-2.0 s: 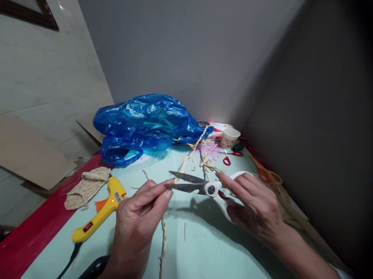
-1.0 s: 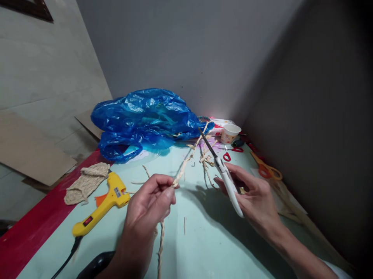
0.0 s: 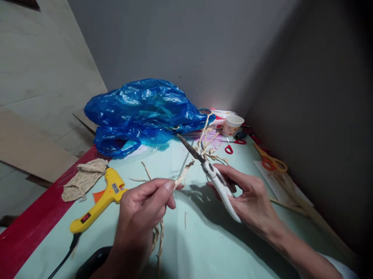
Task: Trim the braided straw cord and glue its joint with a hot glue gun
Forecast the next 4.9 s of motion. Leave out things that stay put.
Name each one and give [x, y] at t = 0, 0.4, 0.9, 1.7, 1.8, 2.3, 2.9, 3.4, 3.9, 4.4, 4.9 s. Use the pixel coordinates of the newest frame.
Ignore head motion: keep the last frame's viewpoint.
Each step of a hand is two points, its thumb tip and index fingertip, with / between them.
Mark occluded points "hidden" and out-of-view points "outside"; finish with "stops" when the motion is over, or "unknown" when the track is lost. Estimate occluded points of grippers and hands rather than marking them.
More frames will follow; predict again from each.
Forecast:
white-handled scissors: [210, 170] [209, 170] [210, 180] [213, 181] [213, 181] [212, 179] [225, 161] [210, 172] [219, 174] [213, 182] [211, 174]
braided straw cord: [179, 181] [174, 178] [170, 172] [174, 167] [174, 167] [175, 167] [168, 171] [175, 178] [168, 175] [176, 181] [174, 180]
left hand: [172, 179]/[178, 193] [166, 175]/[174, 186] [168, 184]/[169, 179] [165, 179]/[166, 177] [165, 177]/[165, 177] [167, 176]/[166, 178] [165, 173]/[167, 174] [173, 183]/[173, 185] [166, 184]/[168, 187] [173, 189]/[176, 187] [172, 186]/[175, 192]
right hand: [212, 183]/[209, 175] [213, 183]/[209, 175] [236, 189]/[214, 170] [232, 179]/[221, 163] [233, 179]/[221, 164] [231, 180]/[221, 168] [220, 175]/[219, 165] [218, 185]/[209, 172] [238, 177]/[222, 160] [234, 183]/[215, 165] [225, 181]/[213, 174]

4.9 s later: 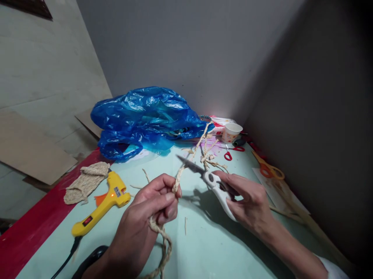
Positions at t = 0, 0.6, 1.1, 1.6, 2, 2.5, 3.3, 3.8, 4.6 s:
white-handled scissors: [211, 180] [226, 167] [300, 140] outside [318, 151] [309, 157] [328, 148] [322, 145] [282, 149]
braided straw cord: [177, 184] [204, 202] [221, 215] [222, 175] [216, 187] [262, 206] [257, 196] [251, 192] [256, 172]
left hand: [175, 191]/[178, 196] [194, 211]/[207, 213] [183, 248]/[184, 244] [167, 173]/[165, 162] [179, 148]/[177, 138] [259, 195]/[259, 203] [241, 216]/[240, 207] [237, 213]/[238, 208] [279, 186]/[254, 175]
right hand: [225, 187]/[213, 180] [208, 200]/[212, 179] [273, 170]/[273, 155] outside/[344, 162] [306, 202]/[276, 162] [287, 206]/[269, 168] [295, 184]/[283, 163] [292, 176]/[278, 155] [263, 166]/[268, 152]

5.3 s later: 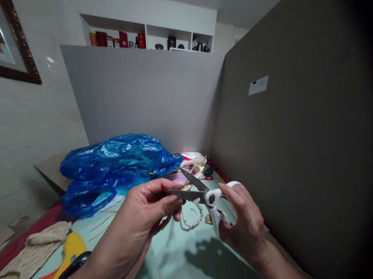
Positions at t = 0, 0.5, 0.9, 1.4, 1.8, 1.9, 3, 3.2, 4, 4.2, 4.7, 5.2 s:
white-handled scissors: [212, 199] [211, 200] [211, 199] [209, 191] [219, 174] [222, 170] [227, 171] [211, 194] [207, 193] stops
braided straw cord: [184, 209] [185, 191] [184, 207] [186, 192] [202, 200] [204, 201] [192, 198] [183, 191] [180, 193] [179, 193] stops
left hand: [191, 195]/[186, 194] [190, 201]/[188, 186] [191, 205]/[192, 192] [195, 202]/[198, 195] [199, 200]/[198, 217] [200, 204]/[198, 221] [196, 199]/[193, 208] [185, 190]/[184, 194] [177, 186]/[180, 181] [176, 185]/[182, 186] [173, 187]/[169, 206] [175, 183]/[178, 181]
right hand: [220, 208]/[218, 186] [220, 209]/[218, 185] [228, 205]/[220, 185] [214, 203]/[210, 189] [210, 194]/[210, 182] [215, 190]/[212, 182] [216, 189]/[218, 182] [214, 212]/[210, 187] [226, 208]/[208, 183] [224, 206]/[208, 183] [223, 207]/[207, 188] [210, 208]/[201, 195]

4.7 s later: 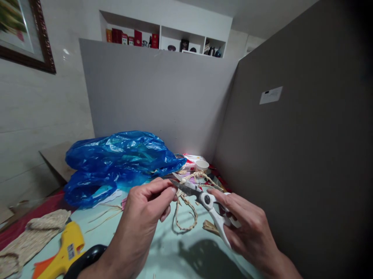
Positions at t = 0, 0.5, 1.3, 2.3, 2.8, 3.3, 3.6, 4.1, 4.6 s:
white-handled scissors: [207, 200] [207, 199] [246, 178] [252, 177] [264, 177] [263, 177] [254, 177] [227, 182] [214, 195]
braided straw cord: [181, 195] [180, 193] [213, 213] [218, 215] [215, 218] [217, 216] [215, 212] [206, 209] [178, 195]
left hand: [176, 188]/[171, 207] [179, 185]/[182, 183] [205, 222]/[207, 237] [207, 220]/[210, 233] [198, 226]/[201, 221] [196, 229]/[209, 228] [195, 221]/[198, 229] [201, 213]/[202, 224] [180, 186]/[177, 192]
right hand: [224, 214]/[210, 194] [211, 214]/[203, 200] [229, 193]/[235, 189] [234, 193]/[234, 194] [239, 198]/[243, 190] [237, 199]/[239, 186] [233, 198]/[238, 189] [214, 202]/[221, 187] [226, 208]/[219, 190]

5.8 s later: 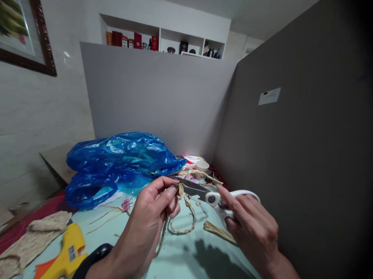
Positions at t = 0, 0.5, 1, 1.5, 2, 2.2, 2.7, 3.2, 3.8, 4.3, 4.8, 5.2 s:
white-handled scissors: [213, 199] [208, 198] [208, 198] [212, 202] [211, 197] [222, 186] [244, 181] [247, 178] [232, 182] [241, 178] [241, 179] [221, 186]
braided straw cord: [185, 197] [186, 197] [186, 197] [189, 202] [187, 192] [195, 192] [211, 212] [215, 216] [212, 216] [208, 216] [212, 215] [195, 198]
left hand: [181, 184]/[180, 187] [180, 182]/[179, 188] [182, 187]/[182, 186] [185, 192]/[188, 198] [188, 190]/[189, 192] [193, 193]/[194, 198] [206, 221]/[201, 234] [208, 219]/[208, 234] [210, 224]/[211, 242] [206, 225]/[207, 231] [209, 225]/[211, 242] [196, 198]/[195, 213]
right hand: [233, 206]/[218, 185] [223, 210]/[207, 194] [227, 214]/[211, 189] [229, 210]/[217, 189] [214, 209]/[209, 192] [207, 201]/[208, 190] [225, 193]/[229, 186] [226, 192]/[232, 185] [215, 198]/[221, 188] [222, 194]/[228, 189] [223, 191]/[228, 186] [214, 205]/[215, 185]

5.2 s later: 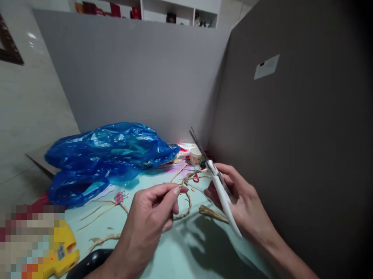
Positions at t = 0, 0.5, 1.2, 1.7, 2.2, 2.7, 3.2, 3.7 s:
white-handled scissors: [213, 170] [202, 184] [205, 187] [203, 186] [211, 171] [214, 171] [213, 170] [197, 190]
braided straw cord: [185, 185] [179, 190] [180, 192] [179, 190] [182, 182] [189, 191] [186, 187] [179, 198]
left hand: [185, 185]/[186, 200] [170, 180]/[168, 201] [173, 182]/[175, 193] [177, 182]/[176, 187] [182, 183]/[185, 195] [192, 192]/[191, 203] [187, 192]/[194, 201] [173, 187]/[175, 180]
right hand: [206, 190]/[207, 169] [220, 202]/[201, 173] [228, 196]/[208, 173] [221, 197]/[205, 175] [198, 191]/[197, 172] [200, 191]/[200, 181] [200, 189]/[199, 176] [213, 206]/[195, 178]

